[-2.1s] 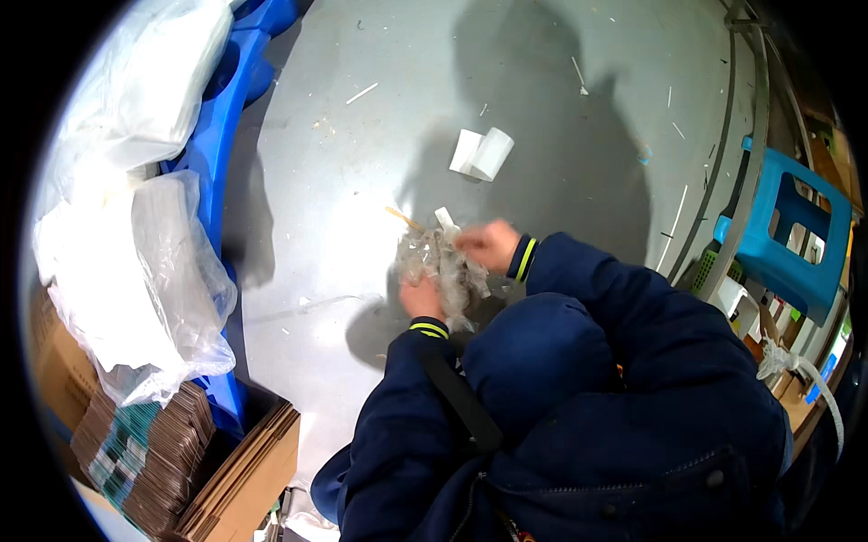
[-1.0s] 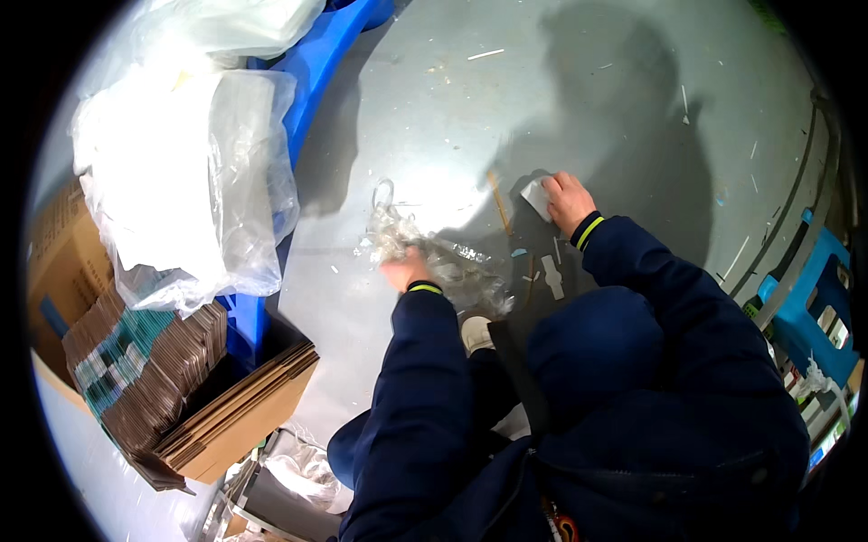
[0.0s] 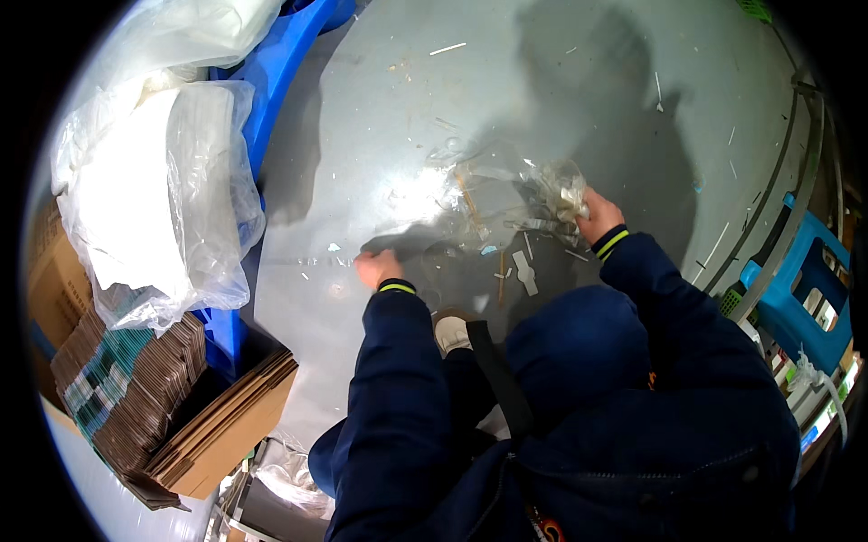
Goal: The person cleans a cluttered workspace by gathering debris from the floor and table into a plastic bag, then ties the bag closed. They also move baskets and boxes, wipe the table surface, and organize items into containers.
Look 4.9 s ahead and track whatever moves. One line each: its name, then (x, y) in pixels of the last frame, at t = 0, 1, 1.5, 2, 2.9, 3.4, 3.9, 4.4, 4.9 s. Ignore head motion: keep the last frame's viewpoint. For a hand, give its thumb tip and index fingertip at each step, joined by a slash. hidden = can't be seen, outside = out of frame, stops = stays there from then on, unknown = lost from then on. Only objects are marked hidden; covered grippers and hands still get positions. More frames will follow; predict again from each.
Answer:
crumpled clear plastic tape wad: (553, 196) (444, 226) (533, 199) (459, 183) (594, 309) (566, 263) (539, 235) (518, 205) (544, 330)
left hand: (387, 251)/(372, 255) (449, 249)/(448, 247) (304, 169)/(309, 160) (311, 161)/(310, 142) (485, 73)/(483, 69) (542, 128)/(541, 125) (490, 213)/(488, 211) (531, 234)/(532, 233) (559, 388)/(565, 371)
right hand: (578, 212)/(577, 190) (472, 271)/(456, 253) (587, 207)/(588, 197) (496, 176)/(479, 149) (606, 343)/(619, 337) (601, 299)/(609, 297) (581, 271)/(591, 263) (520, 244)/(527, 239) (565, 391)/(577, 384)

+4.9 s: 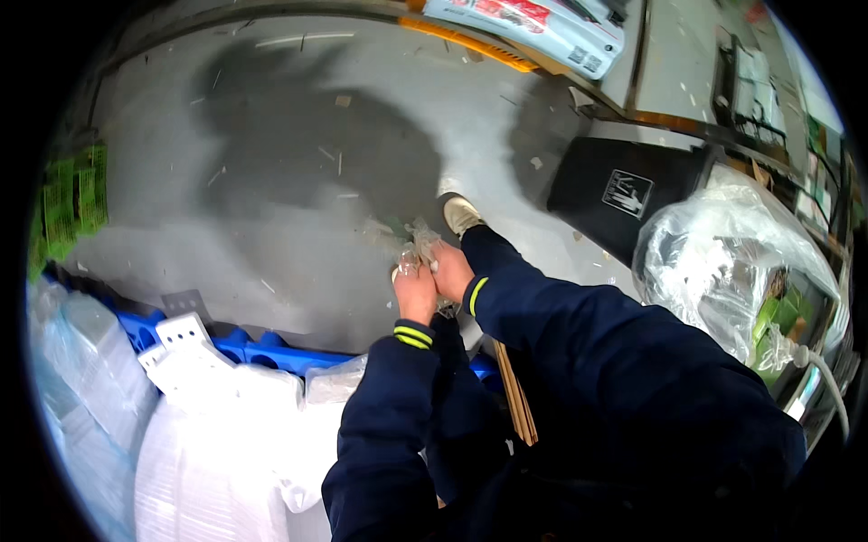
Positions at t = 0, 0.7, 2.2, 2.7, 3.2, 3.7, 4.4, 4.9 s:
crumpled clear plastic tape wad: (418, 247) (758, 319) (714, 259) stops
white paper scrap: (580, 98) (580, 98) (580, 98) (580, 98) (580, 98) (580, 98) (585, 97) (464, 147)
left hand: (425, 266)/(421, 254) (793, 343)/(803, 317) (614, 313)/(614, 290) (525, 337)/(521, 325) (491, 317)/(490, 312) (484, 300)/(487, 294) (446, 278)/(446, 276) (505, 297)/(508, 295)
right hand: (422, 267)/(424, 249) (727, 292)/(725, 278) (724, 291)/(742, 272) (532, 254)/(530, 257) (540, 161)/(551, 156) (555, 129)/(564, 127) (584, 104)/(586, 96) (465, 149)/(464, 147)

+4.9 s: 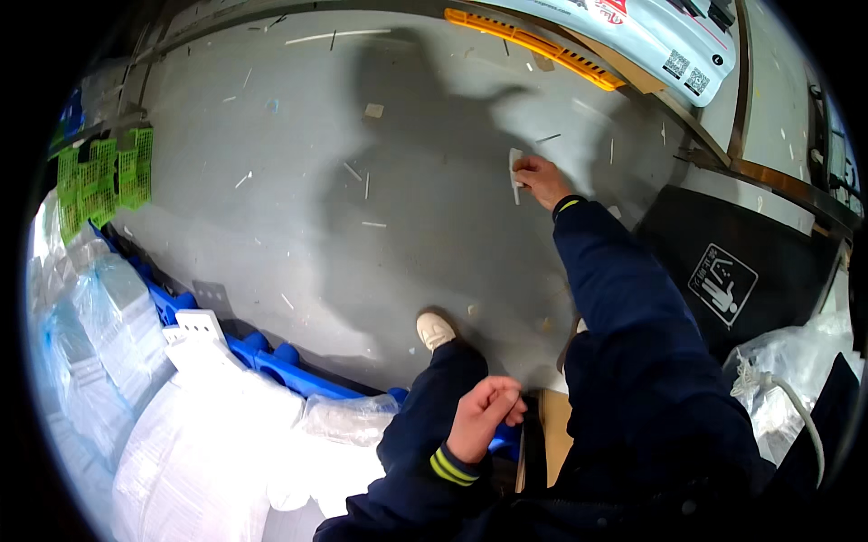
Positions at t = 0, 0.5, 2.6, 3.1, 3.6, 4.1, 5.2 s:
white paper scrap: (515, 175) (597, 416) hidden hidden hidden hidden hidden
black trash bin with clear bag liner: (759, 318) (759, 318) (793, 291) (805, 353) hidden hidden hidden
left hand: (512, 395)/(518, 390) (510, 394)/(511, 393) (729, 410)/(745, 385) (669, 540)/(672, 536) unknown
right hand: (516, 177)/(516, 175) (587, 430)/(591, 419) (817, 426)/(818, 414) (807, 427)/(806, 426) unknown

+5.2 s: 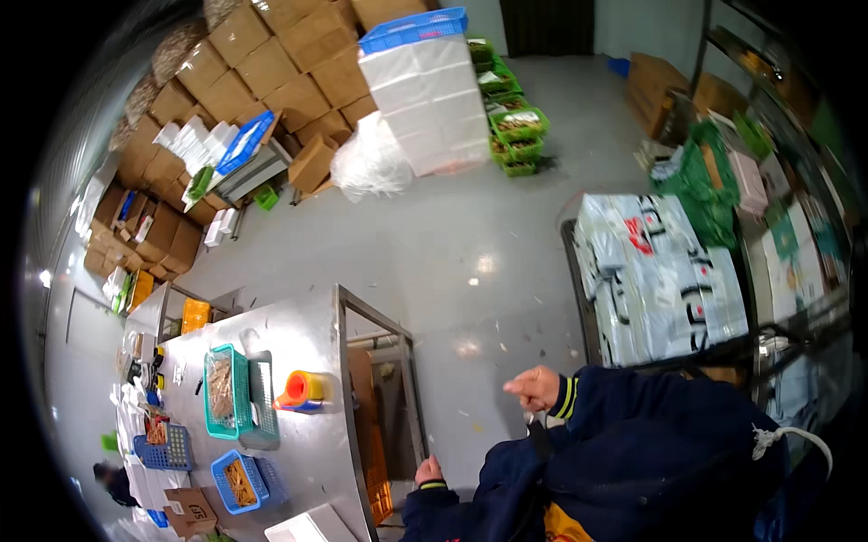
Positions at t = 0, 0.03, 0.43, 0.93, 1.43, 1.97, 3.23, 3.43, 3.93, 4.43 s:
white foam box of wooden sticks and packets: hidden hidden hidden hidden (144, 356) (144, 356) (144, 356) (157, 369) (151, 348) (144, 340)
left hand: (431, 454)/(435, 465) (429, 451)/(433, 463) (386, 336)/(390, 349) (350, 263)/(354, 272) (293, 278)/(301, 282) (247, 299)/(254, 301) (163, 364)/(164, 367) (162, 370)/(164, 375) (162, 362)/(168, 370) (158, 347)/(162, 357)
right hand: (506, 386)/(523, 401) (497, 377)/(515, 390) (445, 252)/(447, 257) (392, 175)/(403, 176) (306, 215)/(311, 212) (245, 242)/(249, 240) (157, 347)/(160, 347) (166, 360)/(169, 360) (164, 342)/(165, 345) (165, 335)/(167, 337)

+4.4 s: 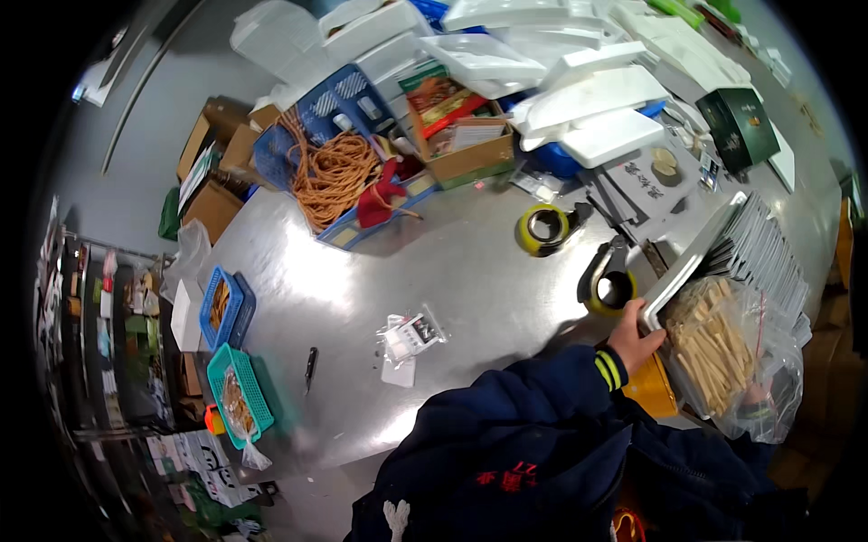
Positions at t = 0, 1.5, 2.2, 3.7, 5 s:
white foam box of wooden sticks and packets: (726, 318) (288, 279) (286, 262) stops
teal basket with bag of wooden utensils: (239, 396) (239, 396) (229, 420) (229, 335) (254, 315)
left hand: (660, 333)/(642, 303) (306, 323)/(301, 319) (262, 408)/(254, 407) (261, 365)/(250, 360) (248, 350)/(249, 351)
right hand: (710, 347)/(706, 339) (327, 275)/(328, 267) (418, 315)/(416, 314) (408, 323)/(406, 320) (414, 317)/(413, 316)

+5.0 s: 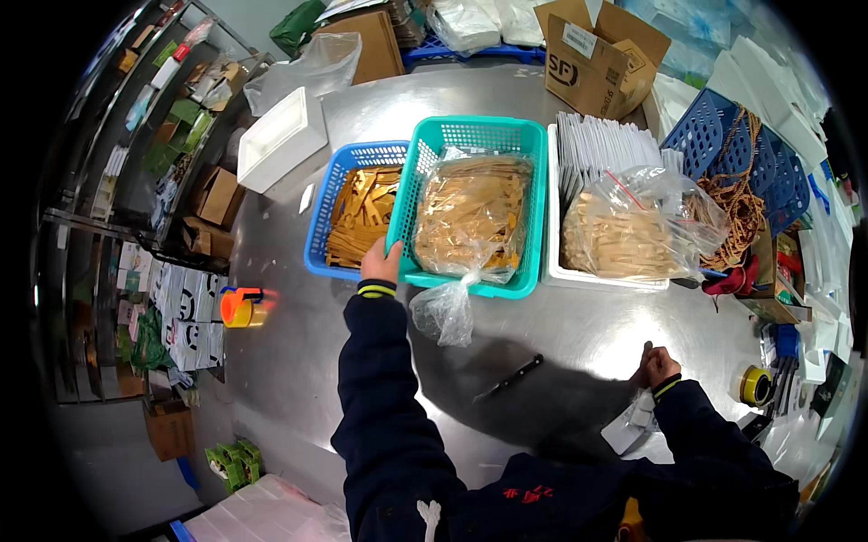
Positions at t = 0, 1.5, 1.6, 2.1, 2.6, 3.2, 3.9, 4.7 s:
empty white foam box: (282, 140) (282, 140) (282, 140) (282, 140) (282, 140) (282, 140) (287, 136) (616, 534)
small white packet: (306, 198) (306, 198) (306, 198) (322, 185) (290, 273) (261, 208) (269, 179) outside
left hand: (401, 240)/(394, 240) (313, 282)/(304, 273) (314, 253)/(303, 242) (327, 200)/(328, 194) (303, 275)/(295, 268) (265, 214)/(262, 204) (277, 178)/(267, 175) (540, 530)/(559, 537)
right hand: (654, 357)/(653, 356) (547, 377)/(558, 379) (552, 377)/(562, 378) (555, 378)/(563, 381) (549, 373)/(557, 374) (401, 330)/(401, 326) (432, 308)/(436, 305) outside

